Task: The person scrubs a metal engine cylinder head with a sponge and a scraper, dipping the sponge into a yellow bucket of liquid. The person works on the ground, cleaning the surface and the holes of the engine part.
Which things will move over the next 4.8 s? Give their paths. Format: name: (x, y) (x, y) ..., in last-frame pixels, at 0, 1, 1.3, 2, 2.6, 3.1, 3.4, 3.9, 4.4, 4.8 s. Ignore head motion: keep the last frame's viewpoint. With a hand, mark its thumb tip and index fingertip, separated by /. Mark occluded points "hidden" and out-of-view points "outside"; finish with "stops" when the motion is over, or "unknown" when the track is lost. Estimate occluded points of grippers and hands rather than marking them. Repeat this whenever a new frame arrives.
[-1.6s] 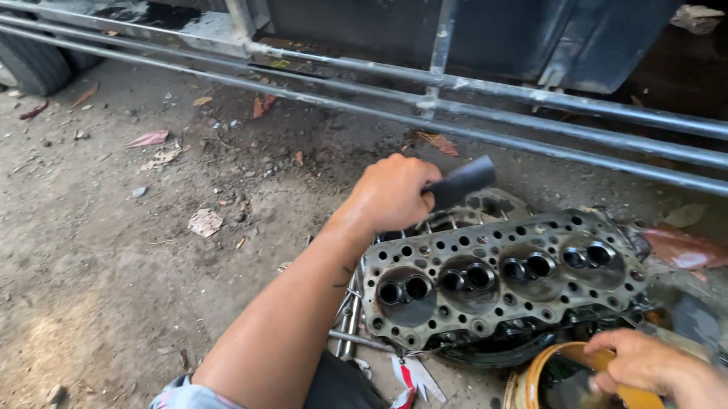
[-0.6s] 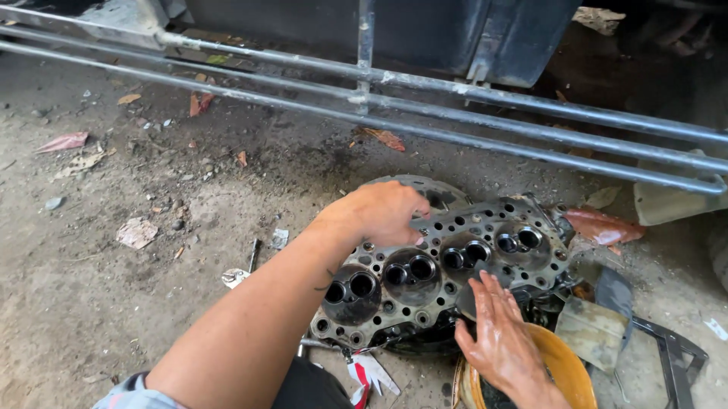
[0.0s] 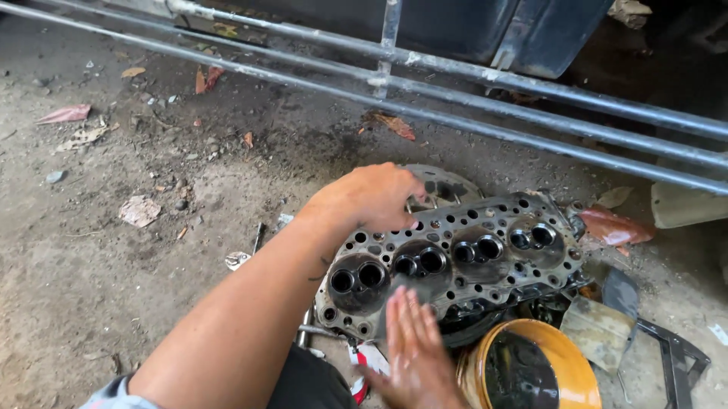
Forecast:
dark grey abrasive scrubbing pad: (400, 302) (522, 354) (517, 361) (562, 355) (539, 355) (516, 370) (524, 366) (527, 367) (530, 366) (512, 359)
left hand: (413, 222)/(422, 197) (404, 213)/(412, 187) (414, 222)/(423, 194) (411, 224)/(418, 195) (413, 224)/(419, 196) (408, 231)/(414, 204) (389, 233)/(395, 203) (404, 226)/(410, 195) (405, 222)/(406, 201) (393, 229)/(394, 205)
right hand: (365, 351)/(407, 288) (536, 385)/(522, 355) (508, 385)/(497, 361) (559, 350)/(542, 333) (551, 337)/(539, 333) (508, 372)/(526, 351) (526, 363)/(526, 346) (538, 352)/(526, 347) (542, 354)/(531, 344) (501, 373)/(511, 351)

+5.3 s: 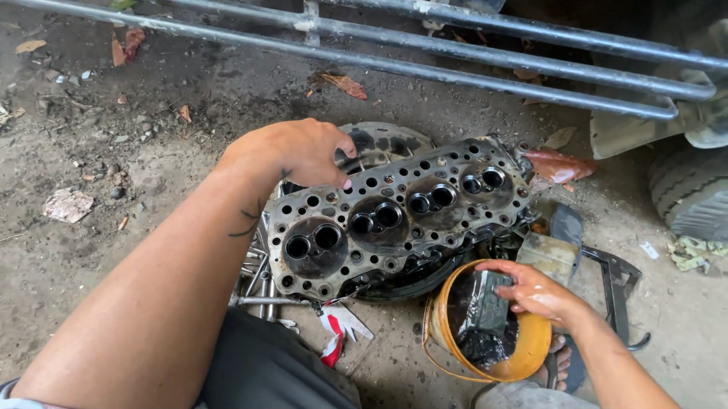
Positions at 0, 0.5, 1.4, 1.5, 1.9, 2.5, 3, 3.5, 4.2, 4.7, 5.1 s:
dark grey abrasive scrubbing pad: (490, 300) (486, 302) (482, 211) (421, 237) (419, 230) (339, 256) (385, 233) (344, 246) (351, 273) (357, 249) (362, 254)
left hand: (350, 180)/(350, 158) (348, 178)/(350, 155) (320, 186)/(324, 159) (318, 184)/(322, 158) (315, 191)/(318, 166) (267, 202)/(269, 170) (211, 253)/(223, 229) (237, 225)/(238, 206) (290, 216)/(268, 199) (276, 215)/(273, 198) (278, 215)/(273, 198)
right hand: (495, 294)/(478, 269) (494, 307)/(477, 274) (460, 254)/(460, 213) (422, 276)/(418, 233) (394, 270)/(411, 225) (335, 287)/(358, 238) (343, 273)/(373, 227) (336, 296)/(343, 243) (348, 333)/(329, 277) (338, 334)/(334, 257) (348, 336)/(325, 272)

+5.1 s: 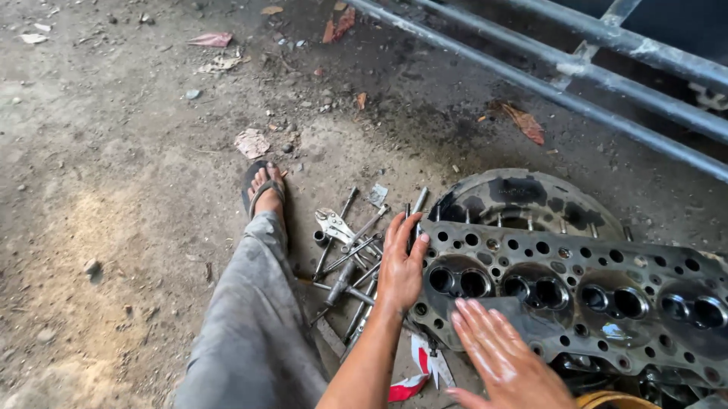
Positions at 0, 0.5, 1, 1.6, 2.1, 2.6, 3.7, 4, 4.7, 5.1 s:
dark grey abrasive scrubbing pad: (495, 317) (467, 316) (483, 330) (471, 329) (450, 308) (452, 319) (448, 288) (453, 281) (444, 308) (436, 284)
left hand: (422, 236)/(420, 216) (419, 238)/(422, 221) (416, 234)/(422, 219) (407, 229)/(421, 220) stops
right hand: (443, 390)/(452, 317) (423, 384)/(431, 312) (446, 381)/(441, 323) (410, 408)/(427, 320) (408, 391)/(410, 311) (412, 396)/(413, 318) (385, 346)/(414, 276) (399, 324)/(420, 270) (396, 322)/(410, 273) (403, 316)/(414, 265)

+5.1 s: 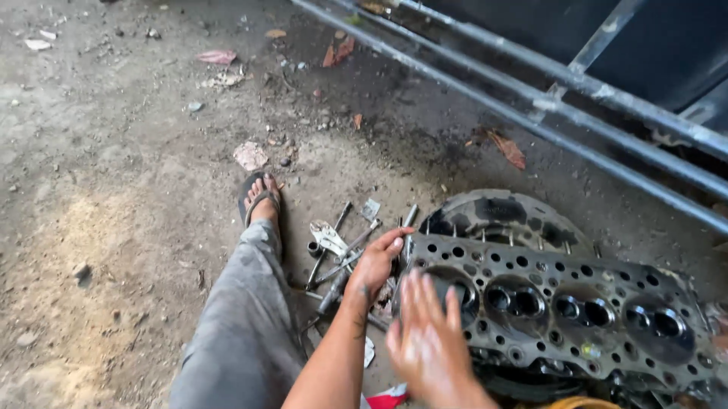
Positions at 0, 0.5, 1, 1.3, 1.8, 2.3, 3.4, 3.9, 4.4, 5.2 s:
dark grey abrasive scrubbing pad: (427, 295) (433, 290) (440, 287) (439, 293) (438, 298) (446, 282) (473, 253) (472, 261) (445, 271) (554, 297)
right hand: (394, 325)/(407, 277) (395, 313)/(418, 269) (411, 304)/(434, 266) (404, 319)/(413, 274) (418, 320)/(425, 274) (416, 312)/(428, 264) (427, 266)/(444, 237) (457, 278)/(457, 242) (423, 291)/(429, 254) (516, 303)/(529, 275)

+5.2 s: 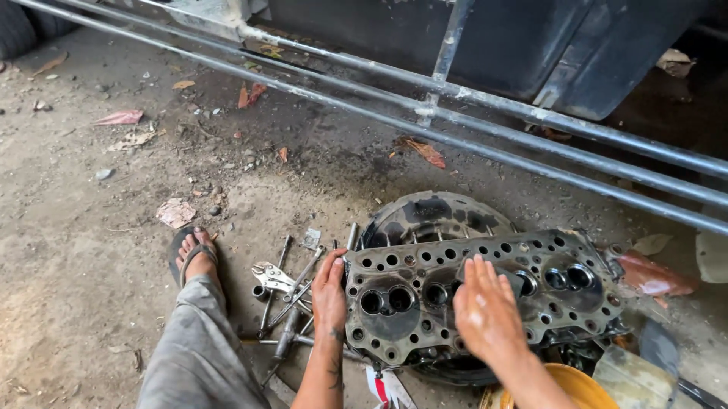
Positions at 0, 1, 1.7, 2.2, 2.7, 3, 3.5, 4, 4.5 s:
dark grey abrasive scrubbing pad: (483, 276) (450, 322) (441, 320) (431, 341) (431, 325) (411, 333) (418, 325) (410, 337) (398, 321)
right hand: (453, 291)/(459, 262) (424, 359)/(412, 310) (410, 374)/(409, 310) (385, 404)/(393, 323) (381, 384)/(406, 313) (372, 386)/(394, 318) (375, 379)/(393, 314) (373, 393)/(378, 330) (365, 386)/(366, 325)

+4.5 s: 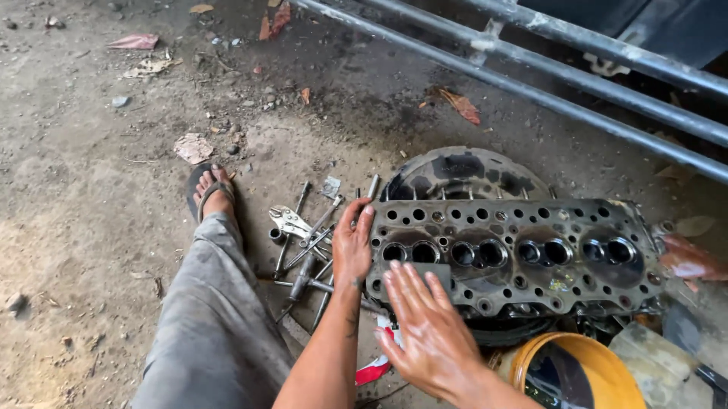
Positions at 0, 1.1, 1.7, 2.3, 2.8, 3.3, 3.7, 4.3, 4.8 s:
dark grey abrasive scrubbing pad: (423, 279) (440, 241) (572, 230) (471, 234) (521, 246) (521, 252) (598, 286) (488, 312) (471, 310)
left hand: (371, 209)/(374, 203) (371, 211)/(375, 205) (366, 211)/(368, 201) (389, 215)/(371, 199) (382, 215)/(372, 203) (380, 217)/(369, 202) (378, 215)/(368, 203) (375, 233)/(356, 217) (370, 241)/(359, 237)
right hand: (383, 338)/(390, 280) (403, 265)/(423, 222) (524, 235)/(547, 214) (448, 255)/(473, 222) (505, 260)/(505, 241) (481, 304)/(491, 252) (563, 298)/(561, 266) (435, 336)/(473, 284) (444, 333)/(466, 284)

